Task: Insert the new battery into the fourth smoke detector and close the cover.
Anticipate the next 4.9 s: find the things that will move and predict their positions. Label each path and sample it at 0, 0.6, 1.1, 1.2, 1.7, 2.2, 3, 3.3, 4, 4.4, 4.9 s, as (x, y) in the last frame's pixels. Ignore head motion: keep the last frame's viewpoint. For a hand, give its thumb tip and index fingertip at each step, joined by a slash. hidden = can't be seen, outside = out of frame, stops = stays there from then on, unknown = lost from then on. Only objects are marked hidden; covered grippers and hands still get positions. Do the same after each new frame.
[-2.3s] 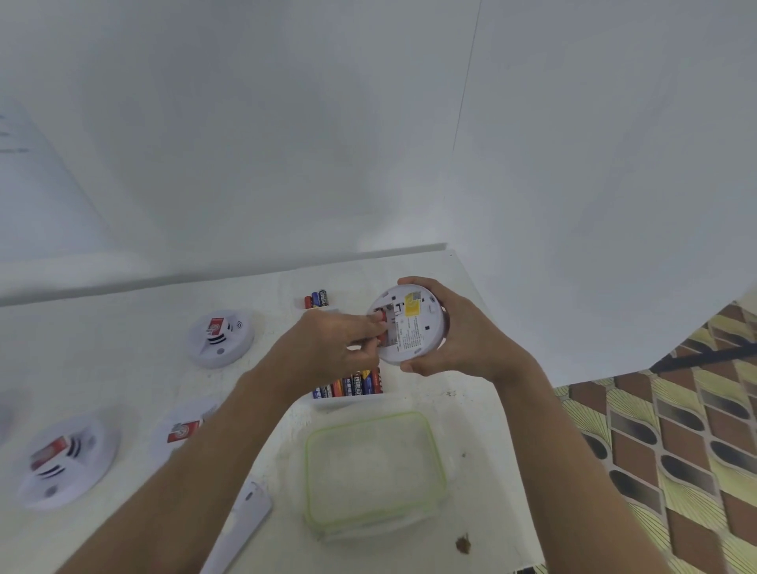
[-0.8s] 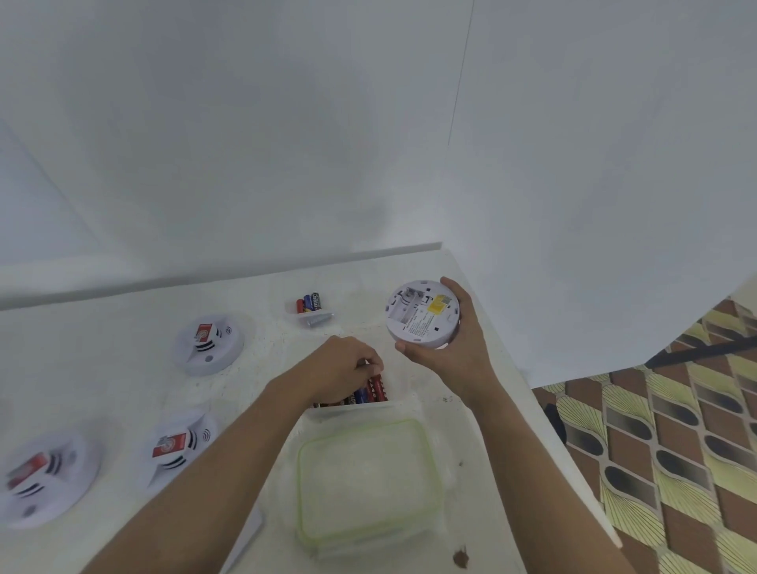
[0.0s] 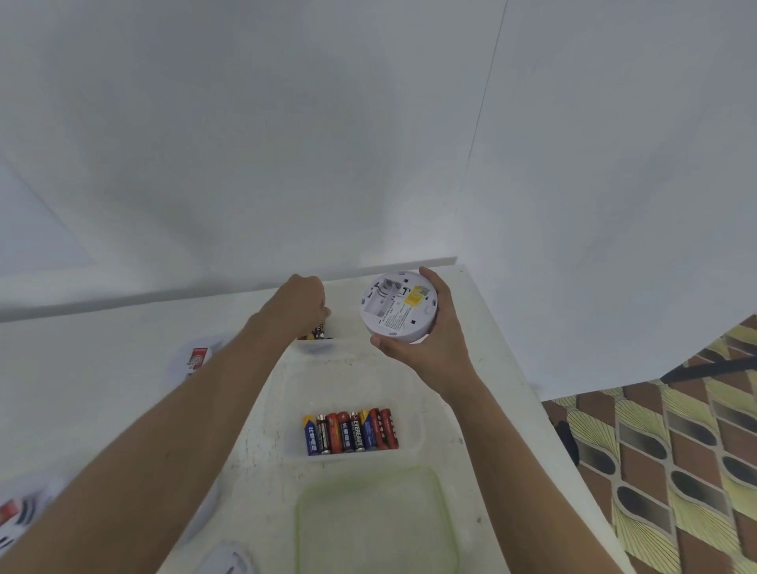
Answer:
round white smoke detector: (399, 305) (400, 306) (393, 320) (393, 322) (394, 321) (393, 314) (413, 301) (405, 302) (391, 319) (346, 348) (265, 409)
black AA battery: (321, 331) (336, 296) (368, 304) (372, 305) (377, 323) (380, 309) (402, 295) (394, 296) (375, 317) (326, 349) (238, 415)
black AA battery: hidden hidden hidden hidden hidden hidden (337, 325) (342, 300) (349, 320) (314, 355) (215, 426)
left hand: (325, 309)/(308, 318) (337, 301)/(343, 294) (372, 306)/(373, 297) (374, 301)/(381, 285) (384, 301)/(381, 297) (353, 284)/(374, 290) (334, 335)/(339, 332) (348, 308)/(353, 305) (359, 324)/(353, 315) (313, 356)/(322, 341) (220, 439)/(230, 415)
right hand: (380, 345)/(416, 280) (382, 346)/(416, 282) (380, 365)/(405, 288) (380, 367)/(402, 288) (376, 366)/(404, 285) (378, 357)/(407, 281) (391, 339)/(430, 275) (384, 342)/(419, 275) (369, 366)/(399, 288) (336, 402)/(354, 311) (258, 473)/(268, 361)

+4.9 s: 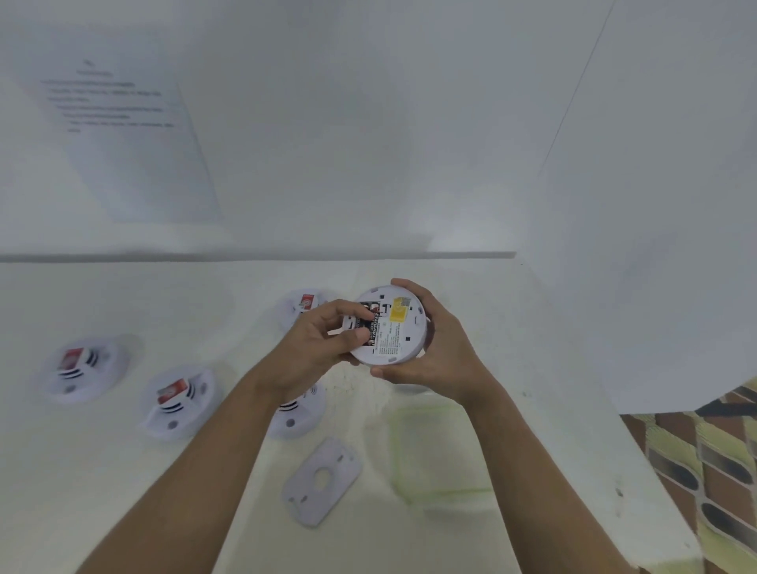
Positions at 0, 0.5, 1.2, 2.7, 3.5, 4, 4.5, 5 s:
round white smoke detector: (389, 325) (382, 368) (447, 474) (240, 467) (119, 440) (82, 419) (78, 414) (67, 423)
white detector cover plate: (322, 480) (322, 480) (318, 460) (263, 431) (179, 392) hidden hidden hidden
black AA battery: (374, 324) (370, 363) (431, 469) hidden hidden hidden hidden hidden
black AA battery: (364, 324) (358, 362) (417, 467) hidden hidden hidden hidden hidden
left hand: (370, 332)/(373, 320) (326, 379)/(331, 368) (344, 516)/(304, 464) (221, 519)/(230, 421) (86, 474)/(91, 418) (35, 438)/(59, 378) (81, 445)/(57, 378) (73, 456)/(50, 385)
right hand: (381, 372)/(394, 291) (361, 418)/(392, 329) (438, 544)/(452, 431) (245, 523)/(247, 407) (139, 404)/(150, 401) (125, 399)/(138, 365) (91, 427)/(117, 367) (81, 439)/(108, 377)

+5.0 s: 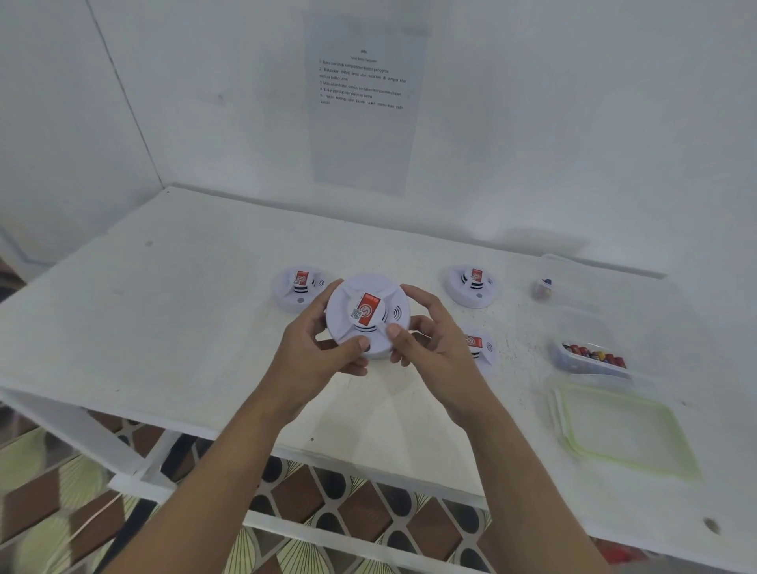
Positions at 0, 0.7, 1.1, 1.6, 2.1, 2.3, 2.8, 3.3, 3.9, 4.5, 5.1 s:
round white smoke detector: (368, 314) (359, 313) (365, 324) (376, 311) (391, 282) (395, 271) (399, 261) (402, 261) (405, 258) (400, 261) (393, 270)
left hand: (367, 339)/(351, 285) (359, 337)/(344, 283) (355, 339)/(339, 298) (364, 327)/(351, 288) (377, 295)/(367, 258) (381, 283)/(370, 248) (386, 272)/(376, 239) (389, 268)/(378, 239) (396, 268)/(385, 237) (392, 263)/(384, 251) (382, 271)/(368, 256)
right hand: (387, 326)/(398, 288) (379, 324)/(390, 289) (385, 337)/(394, 307) (388, 330)/(402, 293) (402, 295)/(414, 262) (404, 286)/(416, 252) (407, 274)/(420, 242) (414, 274)/(422, 244) (416, 271)/(425, 244) (407, 268)/(412, 261) (396, 275)/(413, 263)

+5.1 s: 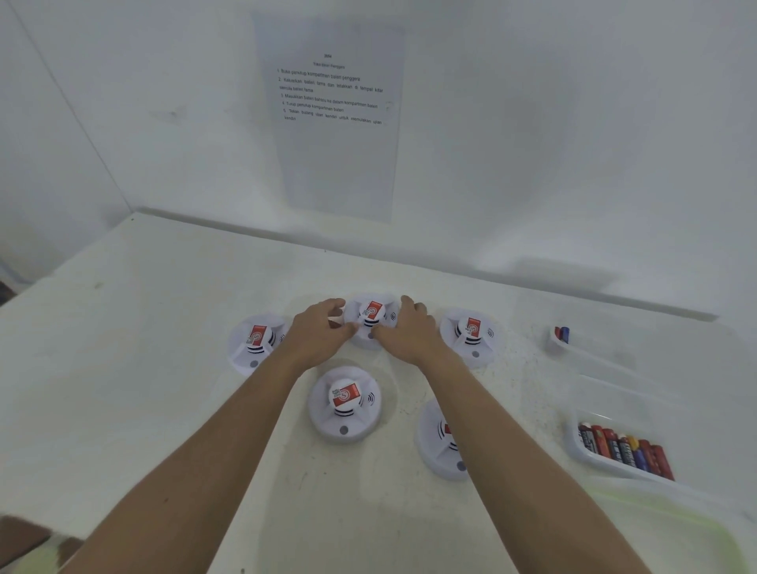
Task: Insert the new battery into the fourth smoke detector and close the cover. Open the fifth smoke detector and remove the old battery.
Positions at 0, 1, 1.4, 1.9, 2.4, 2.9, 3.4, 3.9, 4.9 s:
round white smoke detector: (258, 342) (253, 343) (257, 353) (352, 413) (589, 501) (658, 560) outside outside (635, 546)
white detector cover plate: hidden hidden hidden hidden (536, 436) (587, 486) (596, 508) (572, 507) (527, 468)
left hand: (356, 324)/(343, 302) (196, 418)/(191, 394) (196, 417)/(192, 388) (278, 415)/(276, 387) (538, 490)/(547, 504) (645, 556)/(621, 530) outside/(653, 526) outside/(617, 523) outside/(560, 501)
right hand: (374, 328)/(398, 308) (242, 372)/(261, 324) (226, 378)/(272, 339) (328, 424)/(359, 350) (649, 572)/(597, 443) outside/(646, 484) outside/(653, 516) outside/(627, 508) outside/(637, 494)

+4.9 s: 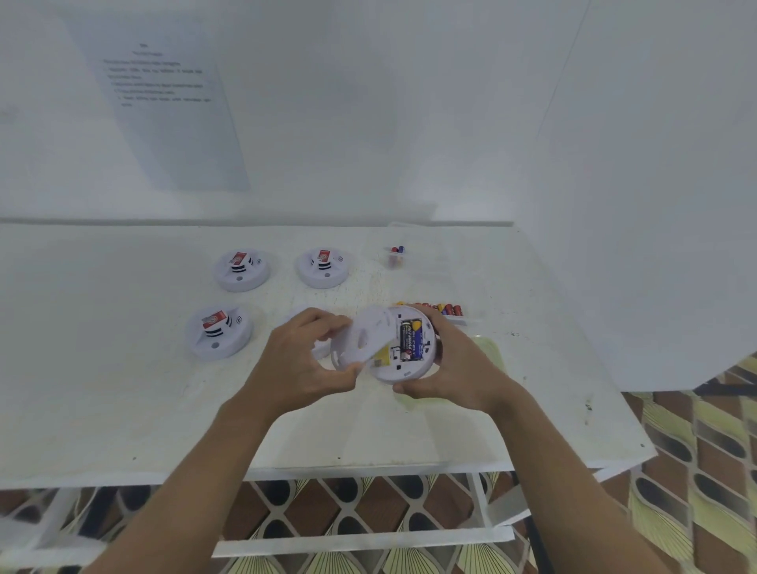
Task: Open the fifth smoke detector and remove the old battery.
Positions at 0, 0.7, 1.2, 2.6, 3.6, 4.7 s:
round white smoke detector: (403, 343) (428, 341) (409, 369) (460, 356) (524, 368) (534, 271)
white detector cover plate: (362, 337) (335, 386) hidden (344, 386) stops
black AA battery: (406, 340) (436, 341) (419, 366) (450, 355) (510, 367) (459, 274)
blue and yellow AA battery: (416, 340) (446, 345) (431, 366) (441, 358) (510, 379) (519, 260)
left hand: (359, 370)/(352, 327) (343, 405)/(322, 378) (387, 341)/(394, 340) (421, 350)/(439, 324) (486, 343)/(504, 348) (472, 285)/(464, 280)
right hand: (397, 390)/(401, 311) (412, 384)/(435, 316) (405, 418)/(413, 331) (458, 359)/(453, 313) (522, 415)/(514, 324) (517, 304)/(544, 249)

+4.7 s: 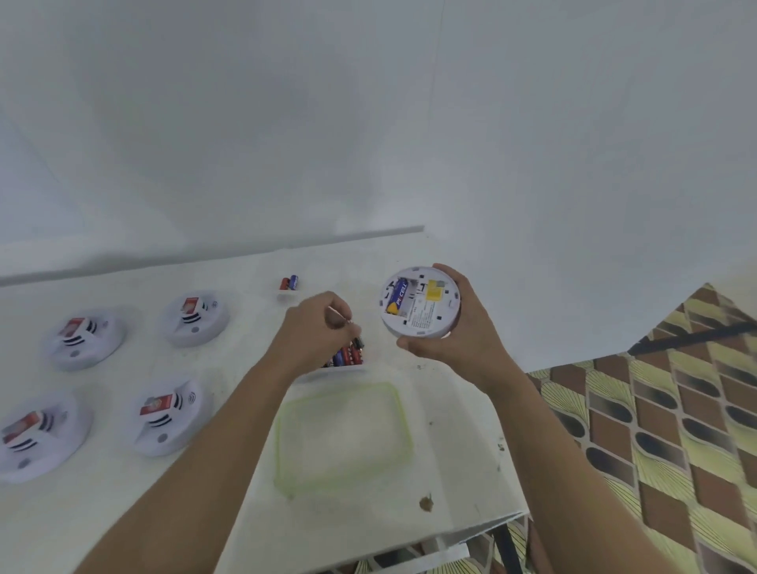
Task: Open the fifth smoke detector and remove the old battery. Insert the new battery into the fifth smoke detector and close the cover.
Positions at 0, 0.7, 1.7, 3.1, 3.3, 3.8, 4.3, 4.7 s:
round white smoke detector: (420, 303) (399, 305) (356, 322) (377, 285) (369, 281) (353, 256) (351, 250) (357, 252)
black AA battery: (339, 315) (366, 352) stops
blue and yellow AA battery: (397, 296) (377, 303) (323, 328) (323, 339) stops
blue AA battery: (293, 282) (293, 282) (293, 282) (293, 282) (293, 282) (297, 270) (300, 257) (303, 246)
left hand: (358, 324)/(349, 319) (348, 282)/(354, 277) (323, 343)/(336, 340) (308, 339)/(318, 326) (305, 340)/(314, 327) (295, 264)/(294, 262) (298, 291)/(288, 275) (306, 253)/(309, 245)
right hand: (404, 347)/(430, 275) (392, 350)/(408, 277) (354, 367)/(347, 288) (363, 324)/(384, 255) (358, 321)/(375, 253) (339, 292)/(358, 229) (339, 284)/(358, 223) (343, 285)/(359, 226)

